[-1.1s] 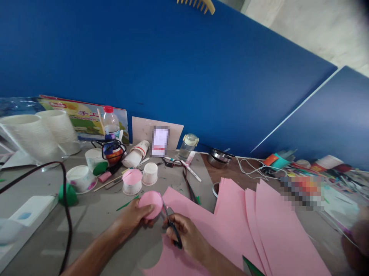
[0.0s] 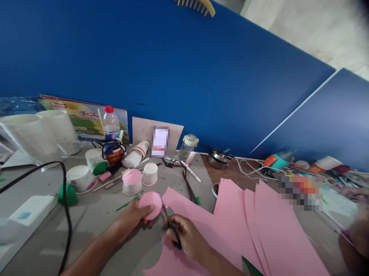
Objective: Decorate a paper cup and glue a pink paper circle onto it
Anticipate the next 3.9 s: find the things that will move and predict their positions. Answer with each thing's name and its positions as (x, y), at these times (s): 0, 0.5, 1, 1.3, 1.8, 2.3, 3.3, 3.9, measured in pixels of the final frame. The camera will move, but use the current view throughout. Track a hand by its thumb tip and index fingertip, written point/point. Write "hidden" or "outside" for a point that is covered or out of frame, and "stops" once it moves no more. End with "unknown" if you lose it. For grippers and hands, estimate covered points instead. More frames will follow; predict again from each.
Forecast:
pink paper circle: (150, 205) (147, 207) (147, 204) (148, 202) (149, 203) (149, 203) (148, 199) (147, 198)
black-handled scissors: (170, 223) (169, 225) (173, 221) (173, 220) (169, 223) (169, 224) (181, 200) (178, 187)
left hand: (156, 205)/(154, 213) (152, 208)/(151, 206) (153, 204)/(151, 205) (154, 201)/(152, 206) (156, 202)/(154, 208) (157, 202)/(155, 210) (154, 199)/(153, 204) (150, 197)/(151, 197)
right hand: (163, 230)/(165, 227) (163, 235)/(165, 231) (169, 226)/(168, 227) (170, 224)/(168, 224) (163, 228)/(165, 227) (161, 230)/(165, 228) (181, 199)/(175, 201) (178, 194)/(179, 188)

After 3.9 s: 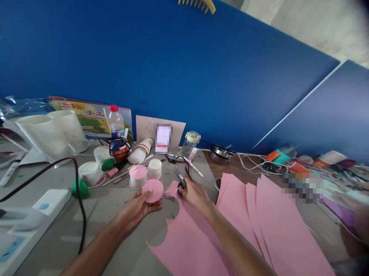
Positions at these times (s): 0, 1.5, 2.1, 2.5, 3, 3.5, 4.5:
pink paper circle: (153, 191) (155, 183) (157, 184) (157, 184) (154, 182) (152, 181) (155, 181)
black-handled scissors: (181, 181) (179, 180) (177, 181) (179, 179) (184, 171) (176, 176) (177, 178)
left hand: (156, 190)/(157, 190) (153, 186)/(150, 190) (156, 187)/(152, 193) (156, 186)/(152, 192) (153, 186)/(150, 189) stops
right hand: (182, 187)/(182, 183) (185, 173)/(181, 171) (180, 188)/(181, 183) (184, 183)/(182, 179) (189, 175)/(181, 172) (179, 184)/(171, 179) (168, 184)/(172, 173)

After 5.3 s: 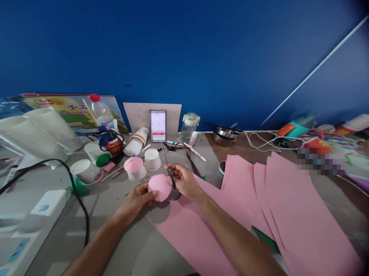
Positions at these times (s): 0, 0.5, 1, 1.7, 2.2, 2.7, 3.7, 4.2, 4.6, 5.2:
pink paper circle: (160, 188) (153, 182) (137, 173) (138, 174) (137, 173) (137, 173) (138, 174) (142, 176) stops
black-handled scissors: (170, 170) (170, 168) (157, 189) (156, 189) (155, 189) (155, 189) (157, 190) (160, 186) stops
left hand: (159, 191)/(157, 195) (155, 185)/(154, 189) (143, 176)/(140, 178) (144, 176)/(141, 178) (144, 176)/(140, 178) (144, 177)/(140, 179) (145, 176)/(142, 178) (146, 178)/(143, 180) stops
right hand: (162, 179)/(165, 169) (163, 178)/(165, 168) (152, 200)/(151, 187) (154, 196)/(150, 185) (151, 198)/(149, 185) (152, 198)/(149, 184) (151, 197)/(150, 184) (154, 193)/(154, 183) stops

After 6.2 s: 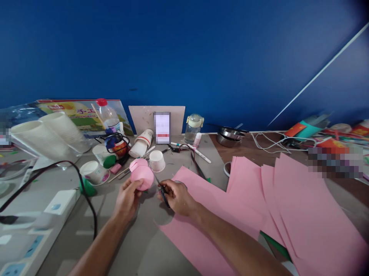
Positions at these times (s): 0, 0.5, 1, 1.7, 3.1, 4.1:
pink paper circle: (142, 178) (142, 178) (141, 178) (154, 182) (146, 177) (146, 176)
black-handled scissors: (162, 189) (162, 189) (165, 187) (180, 164) (164, 183) (164, 184)
left hand: (145, 179)/(141, 182) (145, 179)/(139, 183) (144, 179)/(140, 183) (156, 183)/(155, 186) (150, 178)/(149, 177) (150, 178)/(147, 178)
right hand: (158, 197)/(157, 191) (160, 196)/(157, 191) (158, 192)/(160, 186) (179, 171)/(180, 164) (161, 193)/(159, 182) (163, 192)/(159, 185)

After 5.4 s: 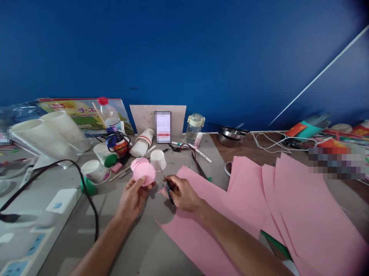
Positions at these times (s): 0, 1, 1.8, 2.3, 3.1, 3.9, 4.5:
right hand: (164, 191)/(163, 184) (164, 194)/(158, 185) (163, 193)/(160, 185) (160, 195)/(158, 186) (163, 194)/(157, 186) (163, 193)/(158, 188) (167, 184)/(165, 177)

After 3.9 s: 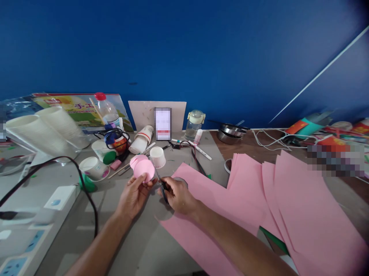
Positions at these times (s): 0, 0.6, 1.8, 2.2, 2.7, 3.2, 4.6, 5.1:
pink paper circle: (144, 170) (145, 172) (152, 175) (153, 176) (159, 179) (166, 175) (166, 184) (168, 188)
black-handled scissors: (162, 185) (169, 176) (179, 162) (177, 166) (180, 164) (180, 164) (175, 169) (173, 165)
left hand: (148, 173)/(146, 177) (149, 174)/(146, 178) (156, 178)/(154, 179) (157, 178)/(155, 180) (161, 180)/(159, 184) (133, 173)/(125, 171) (164, 183)/(162, 188) (165, 186)/(162, 191)
right hand: (162, 190)/(157, 186) (166, 182)/(164, 174) (178, 174)/(182, 159) (178, 174)/(178, 165) (169, 176)/(166, 168) (171, 175)/(169, 171) (179, 170)/(178, 166) (178, 167)/(177, 164)

